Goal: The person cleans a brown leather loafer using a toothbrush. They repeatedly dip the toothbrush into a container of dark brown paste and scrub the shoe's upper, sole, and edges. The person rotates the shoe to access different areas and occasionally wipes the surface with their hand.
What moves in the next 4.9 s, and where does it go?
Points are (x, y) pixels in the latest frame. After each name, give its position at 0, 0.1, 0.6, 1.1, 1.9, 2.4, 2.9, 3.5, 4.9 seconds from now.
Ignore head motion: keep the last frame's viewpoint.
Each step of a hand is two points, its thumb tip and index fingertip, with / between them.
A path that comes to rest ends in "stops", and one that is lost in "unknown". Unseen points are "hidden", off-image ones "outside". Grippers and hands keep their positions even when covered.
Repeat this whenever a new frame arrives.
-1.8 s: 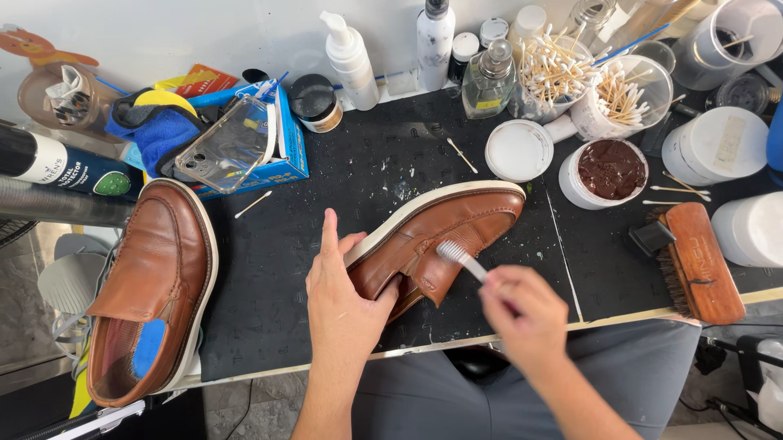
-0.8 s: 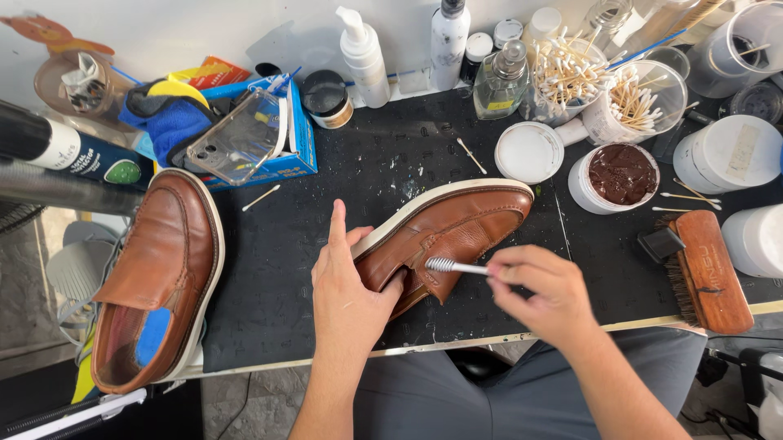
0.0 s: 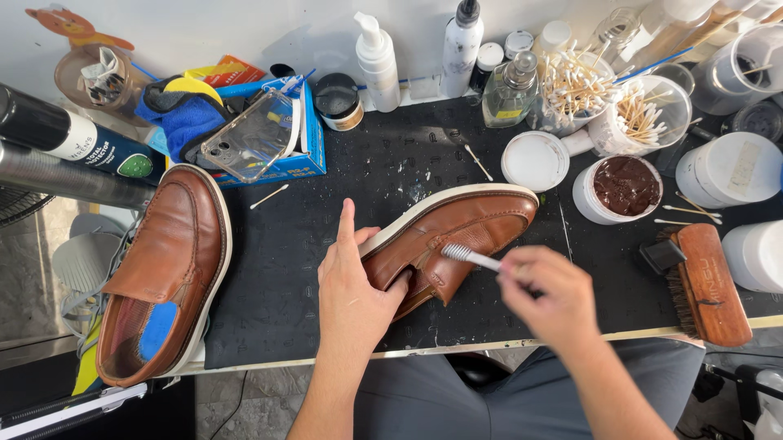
white and pink toothbrush: (493, 264) (475, 294) (492, 267) (549, 249) (492, 257) (506, 284) (494, 278) (678, 222) (526, 275)
left hand: (408, 277)/(344, 200) (409, 276)/(344, 198) (405, 274)/(349, 198) (396, 276)/(349, 198) (404, 281)/(348, 200) (401, 278)/(343, 197) (397, 276)/(342, 198) (397, 268)/(346, 194) (414, 293)/(352, 215)
right hand: (501, 279)/(509, 277) (483, 304)/(492, 299) (494, 283)/(500, 281) (557, 257)/(562, 257) (501, 268)/(508, 270) (507, 297)/(519, 294) (493, 296)/(500, 289) (681, 243)/(690, 230) (534, 291)/(534, 276)

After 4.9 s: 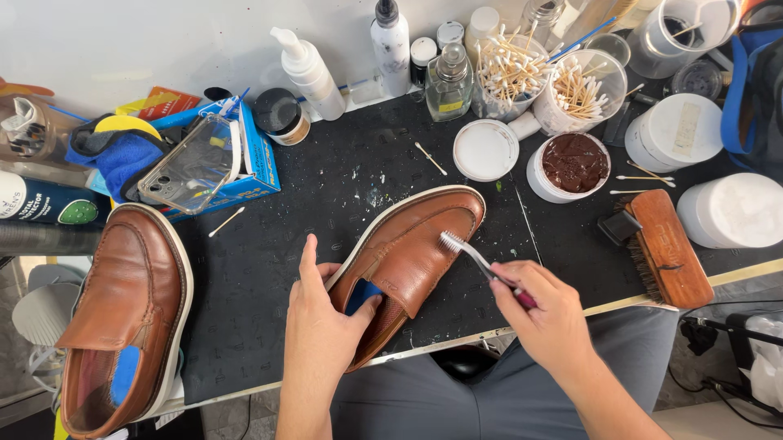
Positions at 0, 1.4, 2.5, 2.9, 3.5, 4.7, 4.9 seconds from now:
white and pink toothbrush: (488, 270) (482, 274) (511, 263) (616, 201) (549, 251) (481, 260) (431, 314)
left hand: (379, 303)/(306, 234) (378, 301)/(307, 230) (376, 305)/(310, 234) (381, 299)/(310, 236) (376, 304)/(311, 237) (370, 296)/(307, 226) (370, 289)/(307, 227)
right hand: (497, 285)/(495, 270) (491, 286)/(498, 289) (516, 279)/(522, 272) (624, 223)/(633, 215) (554, 270)/(557, 254) (483, 279)/(489, 273) (439, 325)/(446, 319)

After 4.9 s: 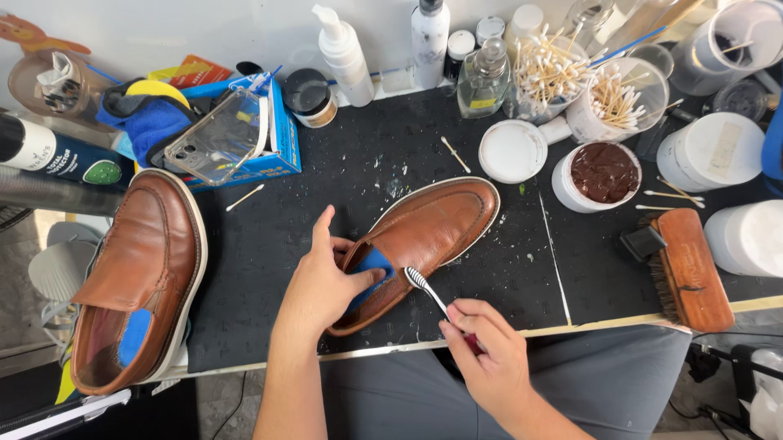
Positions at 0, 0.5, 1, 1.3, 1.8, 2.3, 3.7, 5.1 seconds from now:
brown leather loafer: (410, 247) (407, 249) (406, 246) (421, 277) (424, 285) (422, 284) (416, 286) (416, 279)
white and pink toothbrush: (442, 307) (464, 290) (450, 309) (633, 246) (647, 194) (538, 292) (449, 279) (449, 280)
left hand: (383, 276)/(325, 208) (383, 279)/(329, 209) (380, 280)/(332, 206) (372, 294)/(387, 197) (325, 264)/(320, 244) (371, 313)/(383, 285) (354, 305)/(364, 262) (362, 306)/(369, 262)
right hand: (448, 319)/(456, 313) (458, 314)/(463, 308) (450, 327)/(454, 319) (635, 271)/(647, 257) (666, 221)/(671, 215) (551, 302)/(553, 288) (468, 287)/(463, 275) (466, 283)/(463, 278)

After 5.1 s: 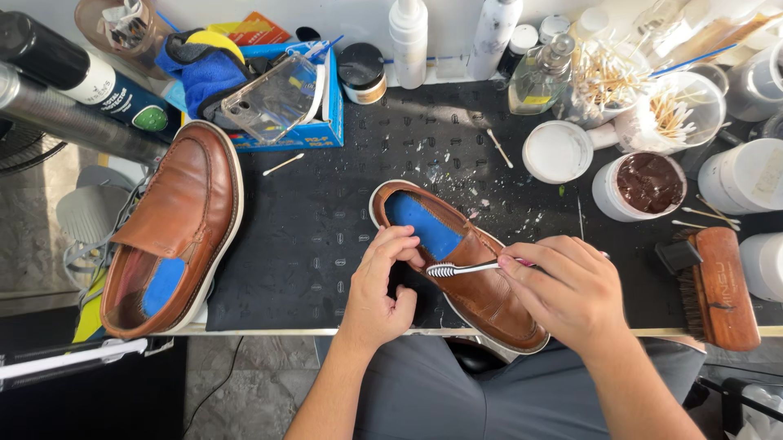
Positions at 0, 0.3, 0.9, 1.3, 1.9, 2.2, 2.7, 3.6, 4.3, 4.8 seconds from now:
brown leather loafer: (459, 262) (461, 262) (461, 259) (463, 259) (455, 265) (443, 258) (449, 257) (448, 248) stops
white and pink toothbrush: (494, 265) (507, 277) (504, 285) (504, 272) (682, 210) (699, 203) (702, 214) (501, 255) (497, 268) (496, 240)
left hand: (399, 283)/(416, 239) (398, 285)/(415, 241) (400, 284)/(416, 238) (405, 285)/(416, 241) (411, 243)/(432, 215) (394, 245)/(428, 204) (397, 260)/(429, 196) (397, 246)/(429, 189) (405, 248)/(428, 188) (403, 245)/(419, 186)
right hand: (510, 270)/(510, 264) (508, 281)/(512, 277) (504, 290)/(507, 287) (503, 280)/(508, 277) (681, 224)/(696, 217) (714, 227)/(724, 224) (716, 230)/(724, 232) (507, 263)/(517, 263) (504, 272)/(511, 268) (506, 251)/(514, 253)

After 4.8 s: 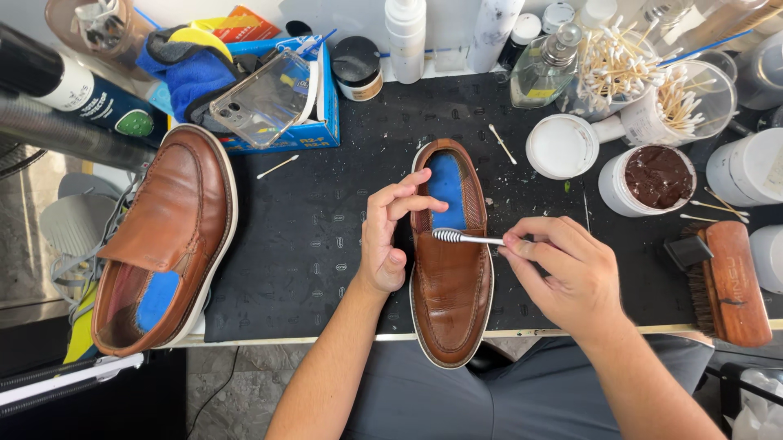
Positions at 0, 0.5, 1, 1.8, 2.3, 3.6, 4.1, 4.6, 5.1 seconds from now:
brown leather loafer: (451, 252) (447, 251) (444, 251) (435, 256) (439, 247) (473, 230) stops
white and pink toothbrush: (495, 241) (492, 270) (473, 287) (687, 204) (709, 197) (524, 279) (508, 298) (517, 286) (525, 262)
left hand: (398, 254)/(412, 188) (392, 252)/(408, 184) (386, 254)/(409, 184) (466, 384)/(369, 290) (461, 348)/(364, 288) (452, 333)/(404, 258) (451, 331)/(405, 258) stops
right hand: (506, 253)/(516, 254) (503, 285)/(512, 285) (482, 297)/(487, 296) (694, 220)/(706, 219) (712, 217)/(724, 214) (531, 291)/(541, 292) (517, 302)/(525, 297) (523, 293)/(533, 294) (527, 274)/(539, 276)

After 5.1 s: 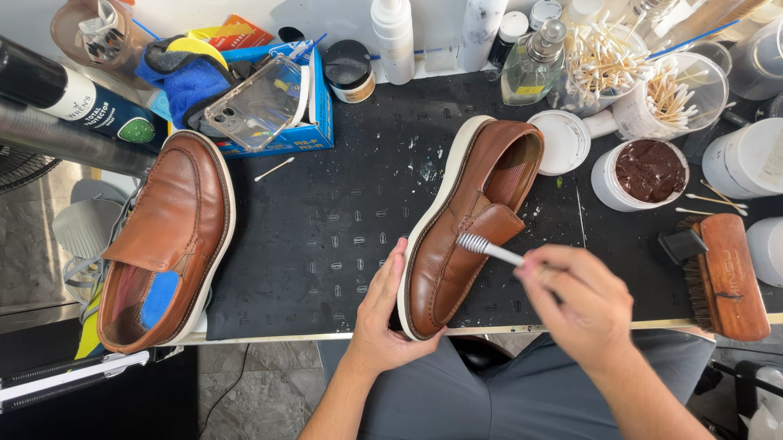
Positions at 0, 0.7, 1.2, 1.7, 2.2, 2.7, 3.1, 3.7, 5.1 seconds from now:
brown leather loafer: (466, 225) (461, 223) (441, 220) (453, 225) stops
white and pink toothbrush: (517, 259) (497, 303) (514, 268) (525, 281) (710, 212) (708, 202) (706, 195) (549, 304) (548, 294)
left hand: (442, 326)/(399, 252) (438, 325)/(392, 244) (434, 323)/(357, 239) (485, 353)/(392, 268) (419, 204)/(421, 176) (419, 231)/(427, 186) (420, 233)/(429, 185) (423, 234)/(431, 185) (442, 242)/(434, 166)
right hand: (519, 271)/(531, 273) (501, 304)/(507, 301) (516, 276)/(522, 269) (531, 297)/(530, 286) (717, 224)/(729, 218) (716, 217)/(729, 218) (716, 215)/(728, 207) (568, 320)/(564, 300) (554, 298)/(560, 291)

